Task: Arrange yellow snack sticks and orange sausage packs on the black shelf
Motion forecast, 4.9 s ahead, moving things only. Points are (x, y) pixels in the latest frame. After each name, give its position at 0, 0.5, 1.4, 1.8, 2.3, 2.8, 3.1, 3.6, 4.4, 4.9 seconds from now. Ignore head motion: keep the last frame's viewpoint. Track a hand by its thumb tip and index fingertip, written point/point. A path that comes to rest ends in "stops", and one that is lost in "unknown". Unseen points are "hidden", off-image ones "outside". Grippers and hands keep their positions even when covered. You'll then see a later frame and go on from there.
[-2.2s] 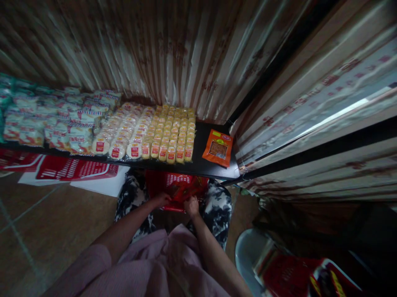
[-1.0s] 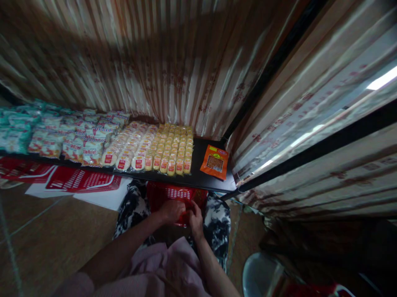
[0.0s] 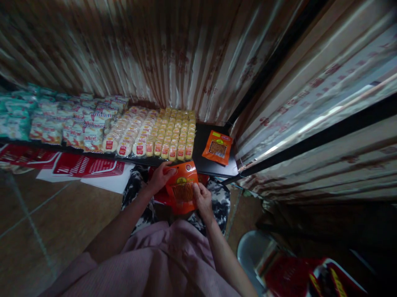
orange snack pack: (183, 188) (189, 182) (196, 179) (200, 177) (196, 178) (197, 182) (200, 187) (199, 186) (204, 186) (209, 186)
left hand: (174, 170)/(172, 163) (181, 180)/(181, 183) (186, 175)/(183, 174) (196, 187)/(194, 179) (203, 189)/(202, 187) (193, 180)/(195, 184) (195, 182)/(196, 186) (191, 174)/(192, 174) (196, 169)/(195, 171) (202, 177)/(200, 176)
right hand: (195, 185)/(193, 192) (203, 181)/(197, 186) (202, 188)/(200, 182) (204, 188)/(202, 181) (195, 197)/(196, 184) (207, 195)/(208, 185) (213, 186)/(209, 183) (212, 185)/(209, 186) (219, 177)/(213, 176) (223, 175)/(216, 175)

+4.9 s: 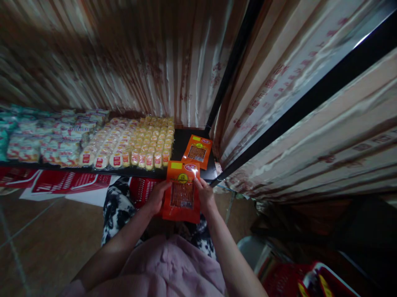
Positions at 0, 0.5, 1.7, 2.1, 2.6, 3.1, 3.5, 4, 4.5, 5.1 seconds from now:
orange snack pack: (182, 191) (174, 185) (179, 176) (181, 175) (183, 174) (185, 172) (185, 168) (186, 170) (195, 173) (193, 180)
left hand: (172, 183)/(173, 182) (166, 181)/(167, 178) (171, 185)/(173, 178) (173, 179)/(175, 175) (175, 172)/(177, 171) (178, 169)/(180, 167) (181, 166)/(183, 165) (187, 170)/(190, 170) (198, 183)/(201, 178) (183, 183)/(188, 179)
right hand: (195, 179)/(190, 180) (186, 185)/(183, 183) (188, 185)/(188, 177) (190, 185)/(190, 175) (192, 182)/(192, 174) (194, 178)/(193, 173) (195, 176)/(196, 170) (193, 176)/(190, 172) unknown

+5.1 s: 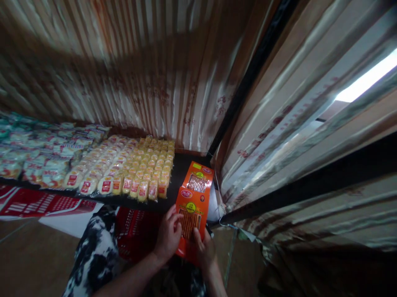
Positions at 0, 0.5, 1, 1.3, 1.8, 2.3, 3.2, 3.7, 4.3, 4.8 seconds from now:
orange snack pack: (190, 221) (193, 211) (191, 193) (191, 180) (191, 179) (193, 201) (193, 165) (191, 161) (188, 160) (187, 160)
left hand: (178, 225)/(184, 219) (176, 217)/(175, 209) (182, 205)/(183, 199) (184, 194)/(185, 189) (186, 190)/(186, 186) (186, 209)/(186, 205) (189, 173)/(189, 172) (186, 167)/(188, 167) (188, 172)/(193, 165) (135, 170)/(132, 160)
right hand: (195, 227)/(191, 224) (201, 216)/(196, 214) (195, 198)/(195, 198) (198, 186)/(196, 189) (198, 184)/(197, 186) (203, 204)/(201, 204) (200, 169)/(201, 170) (198, 164)/(200, 166) (194, 163)/(197, 160) (144, 158)/(146, 151)

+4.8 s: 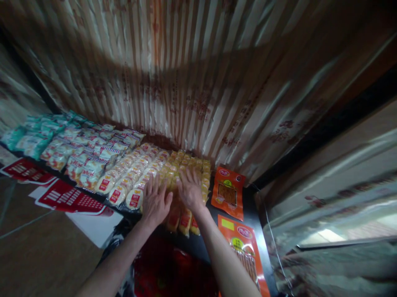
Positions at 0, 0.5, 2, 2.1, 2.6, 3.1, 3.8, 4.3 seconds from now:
left hand: (169, 193)/(167, 179) (169, 195)/(167, 183) (175, 165)/(175, 160) (177, 165)/(177, 161) (179, 166)/(180, 163) (178, 162)/(179, 160) (178, 155)/(181, 156) (137, 171)/(134, 163)
right hand: (180, 181)/(181, 171) (170, 177)/(171, 170) (176, 172)/(178, 164) (176, 173)/(178, 165) (178, 173)/(180, 166) (177, 172)/(181, 165) (176, 170)/(178, 164) (146, 168)/(146, 160)

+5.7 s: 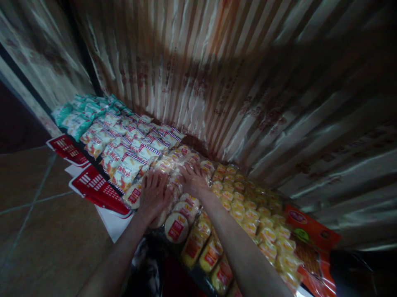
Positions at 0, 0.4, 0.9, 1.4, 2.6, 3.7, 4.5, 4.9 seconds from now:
orange snack pack: (303, 293) (303, 293) (303, 293) (303, 293) outside outside outside outside
left hand: (168, 188)/(165, 174) (168, 187)/(166, 173) (170, 190)/(166, 175) outside/(285, 295) outside outside unknown
right hand: (179, 177)/(179, 168) (179, 176)/(179, 166) (203, 194)/(203, 178) outside/(307, 293) outside outside unknown

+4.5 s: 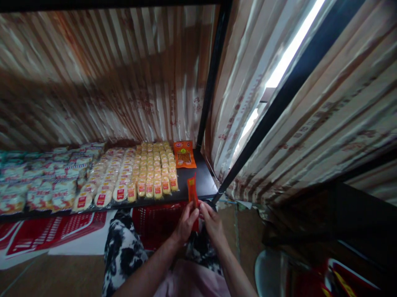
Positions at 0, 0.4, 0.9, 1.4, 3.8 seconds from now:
orange snack pack: (194, 204) (190, 204) (191, 204) (195, 204) (191, 168)
left hand: (198, 209)/(199, 203) (187, 206)/(191, 211) (183, 200)/(190, 203) (188, 198)/(192, 201) (189, 179)/(189, 174)
right hand: (201, 205)/(196, 202) (191, 213)/(187, 209) (203, 207)/(204, 202) (204, 207)/(204, 208) (198, 174)/(197, 173)

